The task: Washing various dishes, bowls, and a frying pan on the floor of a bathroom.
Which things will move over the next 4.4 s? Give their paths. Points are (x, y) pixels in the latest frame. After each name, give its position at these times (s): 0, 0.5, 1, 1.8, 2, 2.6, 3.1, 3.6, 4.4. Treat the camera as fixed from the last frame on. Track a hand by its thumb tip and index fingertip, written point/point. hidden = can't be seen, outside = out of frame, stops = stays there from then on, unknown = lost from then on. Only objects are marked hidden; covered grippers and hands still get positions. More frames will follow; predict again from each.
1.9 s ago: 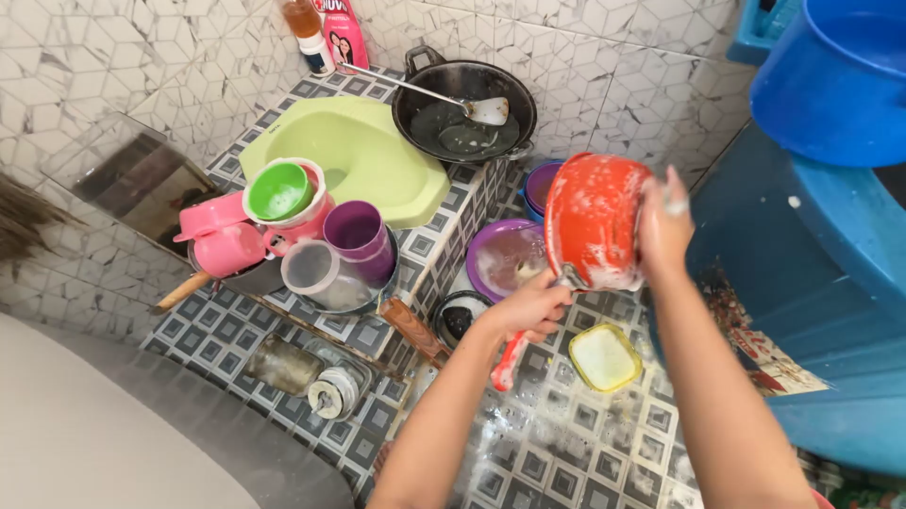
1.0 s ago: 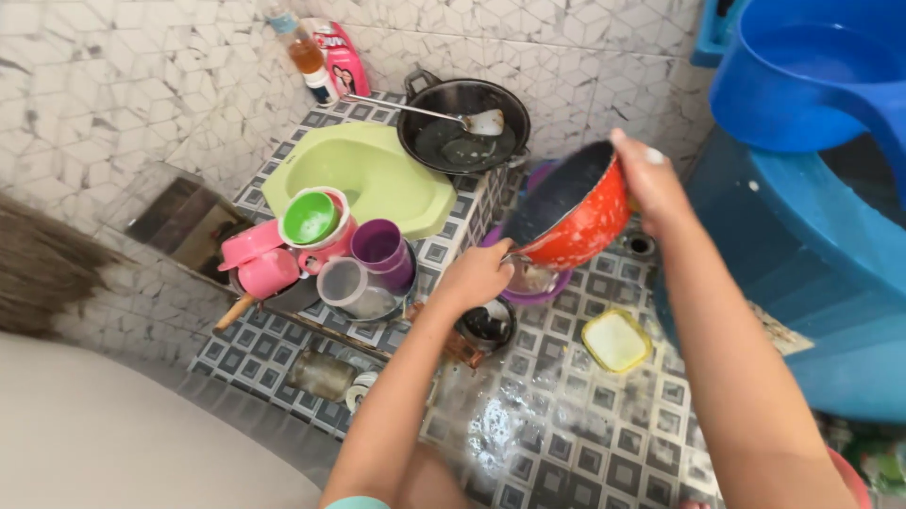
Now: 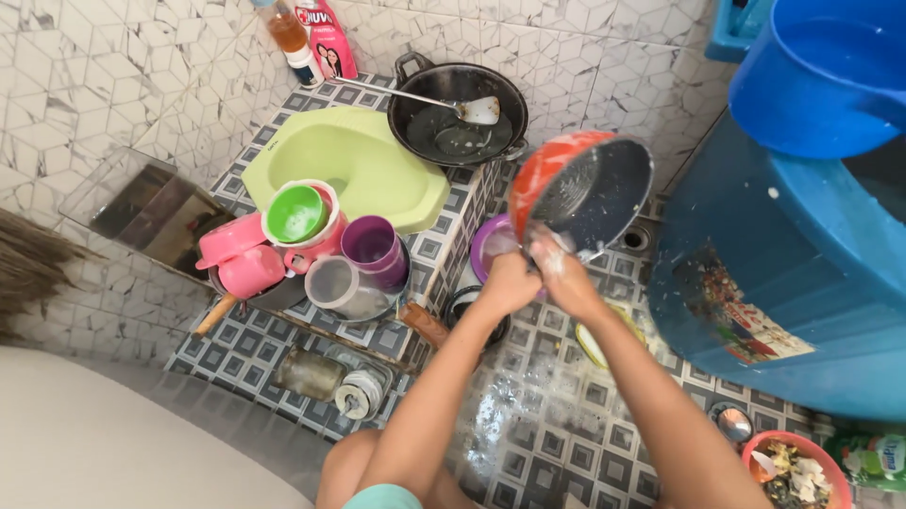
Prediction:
red saucepan with dark interior: (582, 194) (569, 195) (576, 211) (581, 208) (571, 183) (616, 221) (608, 205) (604, 194) (611, 195)
yellow sponge: (549, 246) (579, 215) (569, 216) (597, 185) (539, 225) (561, 214) (620, 161) (550, 217) (570, 214)
left hand: (545, 270)/(541, 262) (519, 268)/(519, 267) (536, 272)/(535, 259) (545, 272)/(542, 266) (537, 266)/(530, 276) (564, 289)/(562, 293) (572, 284)/(560, 290) (567, 276)/(562, 279) (571, 270)/(567, 278)
right hand: (546, 238)/(540, 224) (576, 248)/(560, 219) (558, 204)/(549, 196) (538, 250)/(527, 228) (554, 245)/(550, 226) (568, 210)/(562, 196) (617, 195)/(637, 180) (577, 253)/(551, 220) (599, 236)/(584, 213)

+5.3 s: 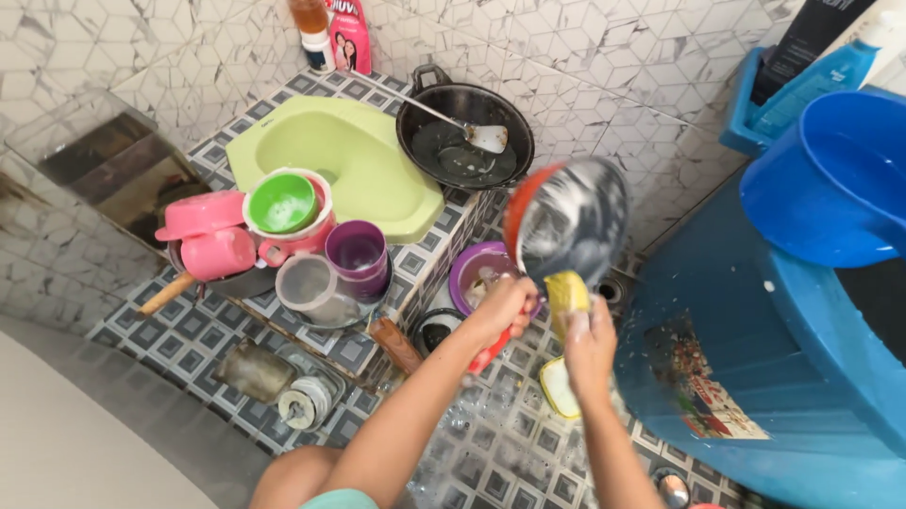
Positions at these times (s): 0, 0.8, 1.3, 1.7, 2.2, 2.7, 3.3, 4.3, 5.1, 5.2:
red saucepan with dark interior: (568, 222) (568, 187) (513, 178) (595, 248) (630, 229) (569, 190) (555, 216) (531, 390) (506, 386) (502, 368)
yellow sponge: (566, 297) (568, 325) (618, 312) (617, 266) (642, 252) (621, 264) (578, 342) (570, 477) (580, 435) (575, 410)
left hand: (537, 289)/(526, 303) (576, 289)/(577, 287) (554, 270)/(552, 275) (558, 313)/(553, 316) (578, 334)/(564, 331) (560, 271)/(536, 297) (573, 292)/(571, 320) (489, 395)/(484, 409) (466, 393)/(455, 386) (460, 392)/(453, 385)
right hand: (562, 315)/(565, 298) (553, 316)/(540, 330) (602, 302)/(599, 304) (677, 222)/(644, 202) (599, 252)/(587, 246) (589, 272)/(596, 256) (541, 373)/(560, 341) (558, 497)/(566, 486) (568, 451)/(571, 413) (569, 431)/(571, 394)

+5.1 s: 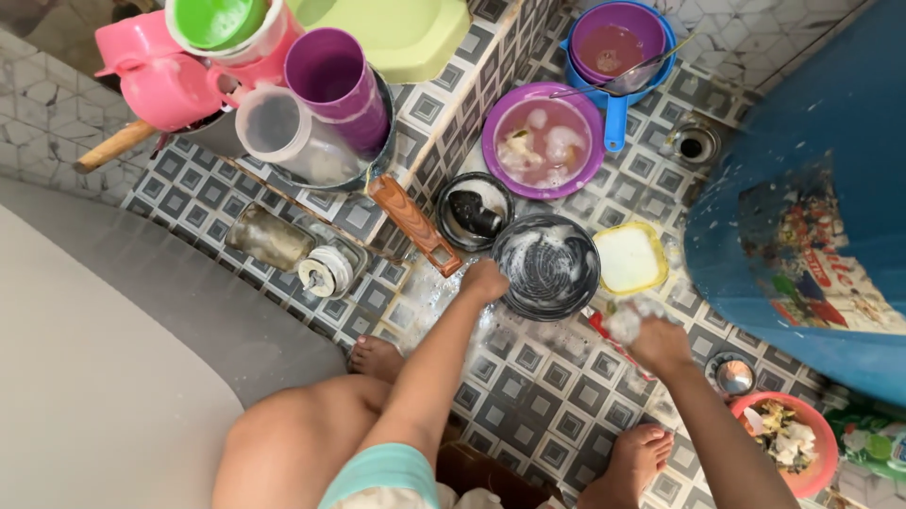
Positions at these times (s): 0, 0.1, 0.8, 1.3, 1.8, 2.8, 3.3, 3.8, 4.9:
yellow sponge: (630, 321) (626, 295) (637, 237) stops
clear drinking glass: (269, 236) (269, 236) (269, 236) (203, 203) (208, 232) (69, 82) outside (565, 191) (567, 194)
clear container with round white piece: (330, 263) (330, 263) (330, 263) (296, 233) (294, 264) (297, 148) (688, 135) (582, 276) (556, 260)
left hand: (499, 274)/(488, 266) (493, 272)/(485, 266) (240, 232)/(208, 251) (239, 209)/(196, 221) (241, 242)/(196, 262) (104, 60)/outside (682, 42)/(540, 22) (593, 227)/(532, 200) (588, 235)/(538, 204)
right hand: (613, 338)/(622, 299) (617, 318)/(625, 277) (373, 268)/(374, 260) (338, 234)/(338, 229) (327, 251)/(331, 242) (307, 138)/(317, 130) (690, 129)/(688, 122) (603, 264)/(598, 261) (602, 236)/(612, 224)

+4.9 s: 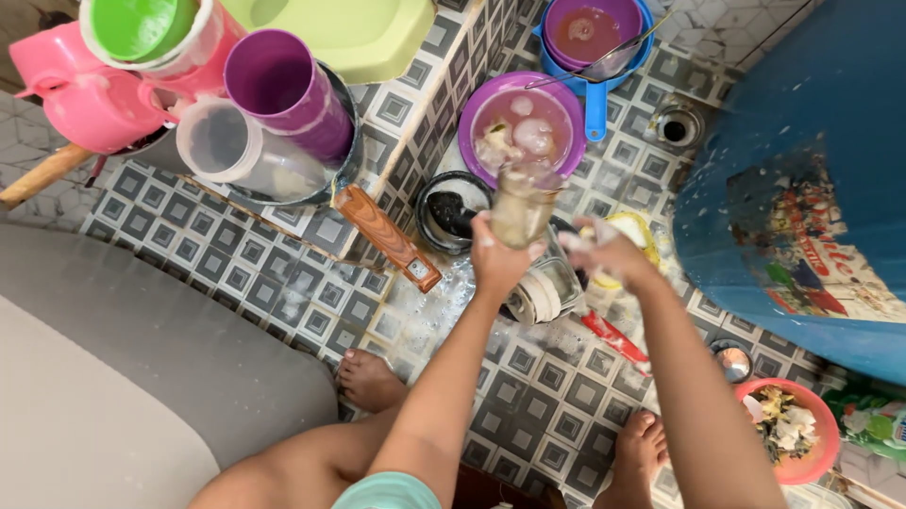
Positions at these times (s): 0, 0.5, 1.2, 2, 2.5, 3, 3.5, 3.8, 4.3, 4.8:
clear drinking glass: (524, 202) (568, 211) (552, 211) outside outside outside (285, 47) (291, 79) (303, 99) (314, 116)
tall purple tumbler: (287, 93) (287, 93) (287, 93) (287, 93) (274, 80) (306, 19) outside outside (272, 28) (291, 52)
left hand: (545, 246)/(493, 216) (537, 249)/(531, 228) (531, 202)/(527, 202) outside outside outside (305, 87)/(210, 45) (316, 101)/(233, 61) (307, 131)/(276, 112) (294, 130)/(292, 119)
right hand: (560, 244)/(572, 229) (581, 251)/(567, 178) (561, 247)/(560, 207) (285, 126)/(265, 70) (256, 131)/(289, 58) (286, 22)/outside outside (193, 4)/outside (237, 69)/outside (289, 95)/(316, 3)

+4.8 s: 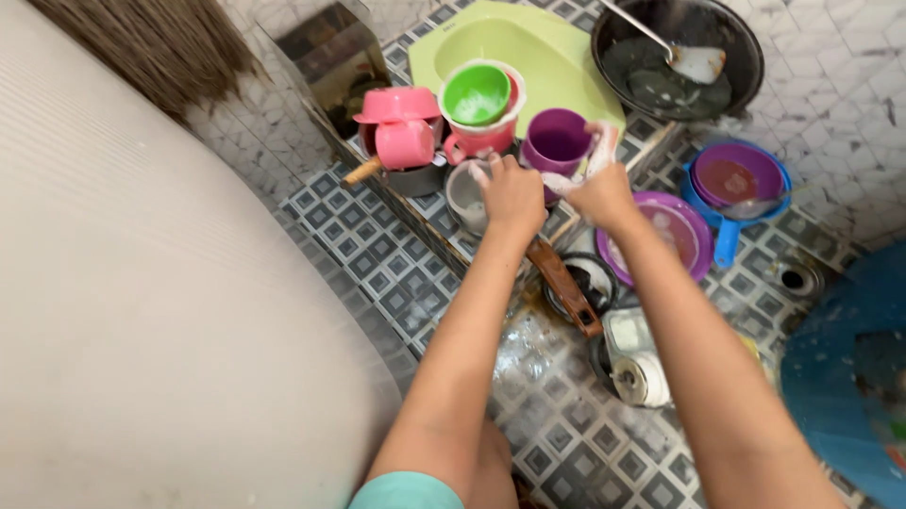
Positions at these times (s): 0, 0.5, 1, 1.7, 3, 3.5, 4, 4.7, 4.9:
red saucepan with dark interior: (633, 359) (633, 359) (654, 372) (551, 359) (460, 351) (459, 346) (477, 371) stops
clear container with round white piece: (634, 356) (634, 356) (666, 371) (544, 354) (461, 346) (471, 369) stops
tall purple tumbler: (555, 150) (545, 169) stops
left hand: (530, 199)/(529, 191) (722, 378)/(707, 358) (686, 423)/(680, 383) (604, 402)/(570, 361) (484, 339)/(469, 330) (527, 326)/(499, 315) (641, 294)/(628, 295) (616, 257)/(604, 263) (616, 254)/(602, 262)
right hand: (544, 177)/(595, 128) (701, 396)/(707, 375) (690, 452)/(700, 439) (623, 400)/(633, 392) (531, 371)/(532, 350) (539, 355)/(546, 341) (694, 308)/(704, 291) (699, 285)/(706, 302) (698, 286)/(707, 299)

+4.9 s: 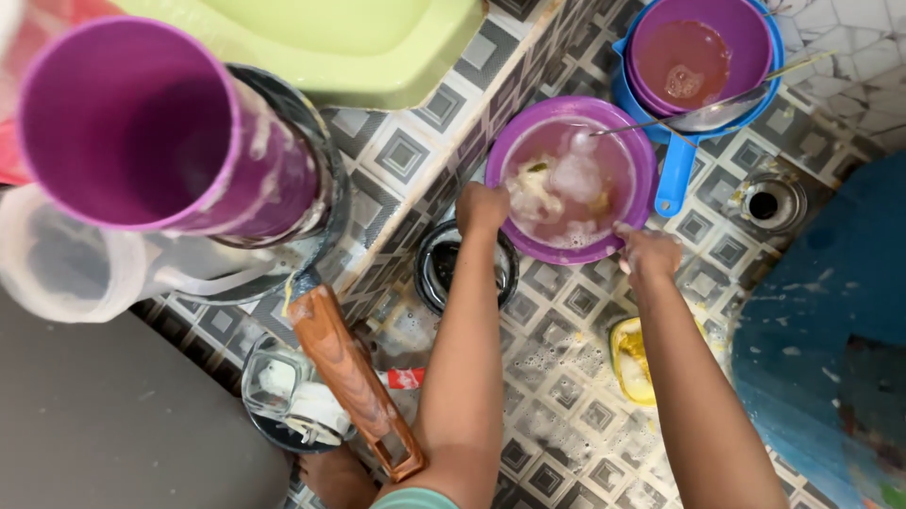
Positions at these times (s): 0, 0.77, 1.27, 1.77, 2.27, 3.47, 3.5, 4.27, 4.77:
purple plastic plate: (571, 180) (574, 176) (575, 179) (578, 173) (598, 201) (858, 287) (856, 282) (876, 219) outside
left hand: (503, 186)/(489, 194) (509, 203)/(488, 202) (511, 206)/(493, 209) (509, 205)/(487, 188) (524, 216)/(509, 204) (702, 292)/(713, 259) (704, 289)/(716, 256) (749, 243)/(735, 162) (801, 194)/(802, 72)
right hand: (618, 219)/(628, 238) (617, 216)/(628, 229) (618, 217)/(624, 232) (619, 224)/(636, 227) (631, 250)/(648, 228) (772, 257)/(863, 200) (765, 259)/(865, 194) (743, 186)/(766, 139) (751, 176)/(789, 120)

